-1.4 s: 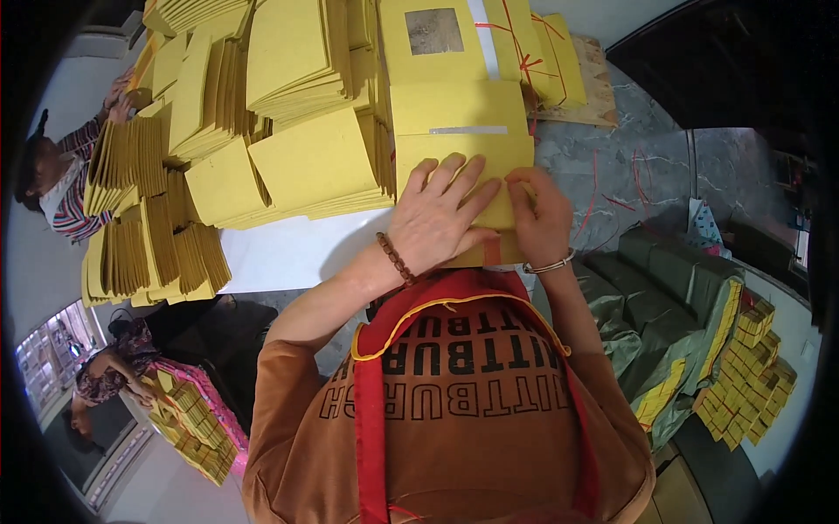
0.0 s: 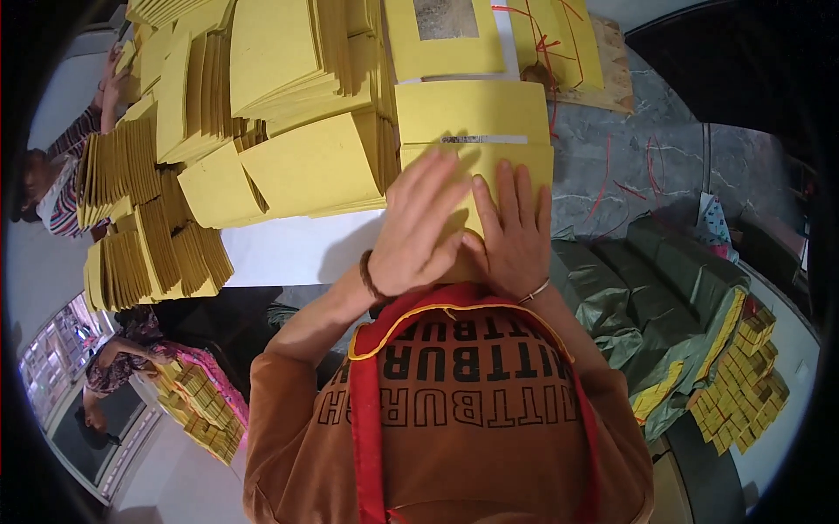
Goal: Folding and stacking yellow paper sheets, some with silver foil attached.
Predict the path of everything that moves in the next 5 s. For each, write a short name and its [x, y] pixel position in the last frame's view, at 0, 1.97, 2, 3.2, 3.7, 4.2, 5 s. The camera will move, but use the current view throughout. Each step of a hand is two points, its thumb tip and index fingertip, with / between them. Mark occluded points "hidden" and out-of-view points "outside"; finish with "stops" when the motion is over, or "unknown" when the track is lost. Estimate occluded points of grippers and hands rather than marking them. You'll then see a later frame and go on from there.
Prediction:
folded yellow paper sheet: [475, 186] [340, 147] [343, 145] hidden hidden hidden hidden
stack of folded yellow papers: [316, 168] [316, 168] [316, 168] [329, 242] [333, 278] [297, 325] [308, 326]
left hand: [457, 242]/[465, 176] [341, 201]/[341, 153] [343, 201]/[343, 152] [321, 226]/[318, 200] [319, 285]/[299, 202] [274, 299]/[284, 257] [279, 291]/[288, 274]
right hand: [460, 234]/[478, 182] [402, 177]/[410, 158] [411, 175]/[413, 156] [354, 266]/[417, 215] [375, 306]/[386, 257] [374, 322]/[343, 317] [379, 313]/[366, 289]

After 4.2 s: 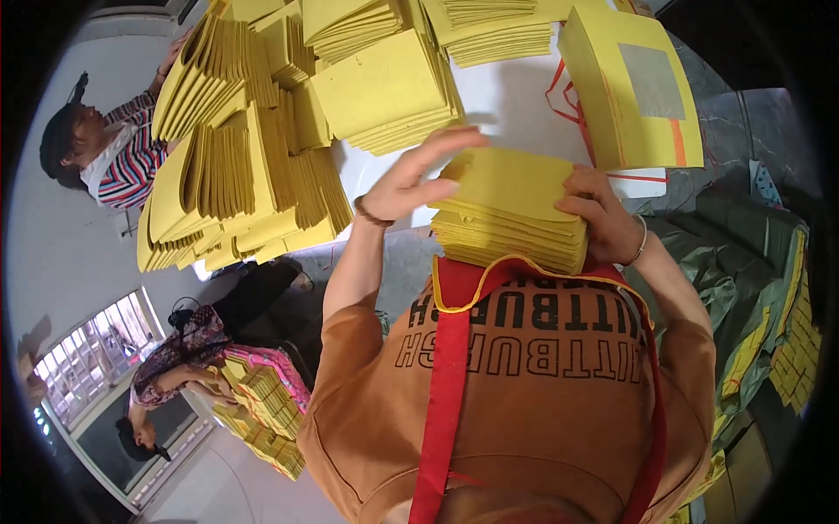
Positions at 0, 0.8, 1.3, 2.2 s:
stack of folded yellow papers: [511, 210] [516, 214] [513, 215] [505, 169]
left hand: [462, 196]/[476, 145] [461, 193]/[475, 171] [452, 182]/[488, 186] [481, 230]/[460, 153]
right hand: [567, 229]/[558, 203] [560, 229]/[564, 184] [558, 229]/[557, 186] [538, 191]/[543, 137]

